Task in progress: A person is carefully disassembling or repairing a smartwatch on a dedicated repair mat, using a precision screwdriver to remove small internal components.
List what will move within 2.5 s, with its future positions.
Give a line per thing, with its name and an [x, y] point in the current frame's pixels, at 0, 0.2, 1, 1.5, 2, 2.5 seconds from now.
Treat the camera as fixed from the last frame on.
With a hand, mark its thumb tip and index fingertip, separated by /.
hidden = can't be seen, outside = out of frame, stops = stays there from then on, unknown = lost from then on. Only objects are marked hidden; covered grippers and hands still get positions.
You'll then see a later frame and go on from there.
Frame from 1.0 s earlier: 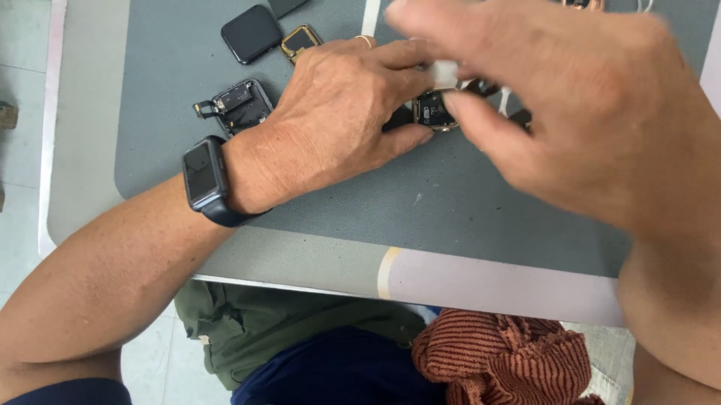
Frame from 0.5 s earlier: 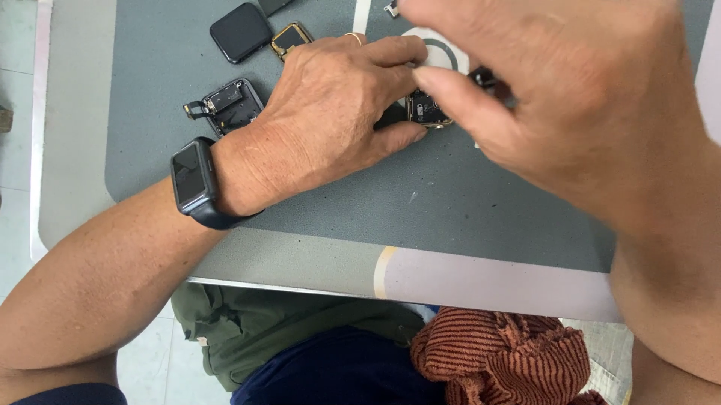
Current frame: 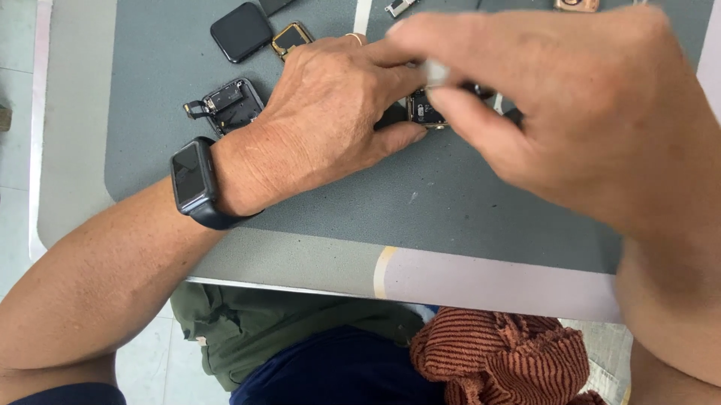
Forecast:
black precision screwdriver: [482, 90] [474, 88] [491, 74] [472, 97] [458, 98] [484, 76]
right hand: [454, 47]/[420, 52] [461, 67]/[387, 32] [463, 56]/[411, 37] [453, 66]/[401, 42] [467, 81]/[390, 34] [458, 65]/[407, 17]

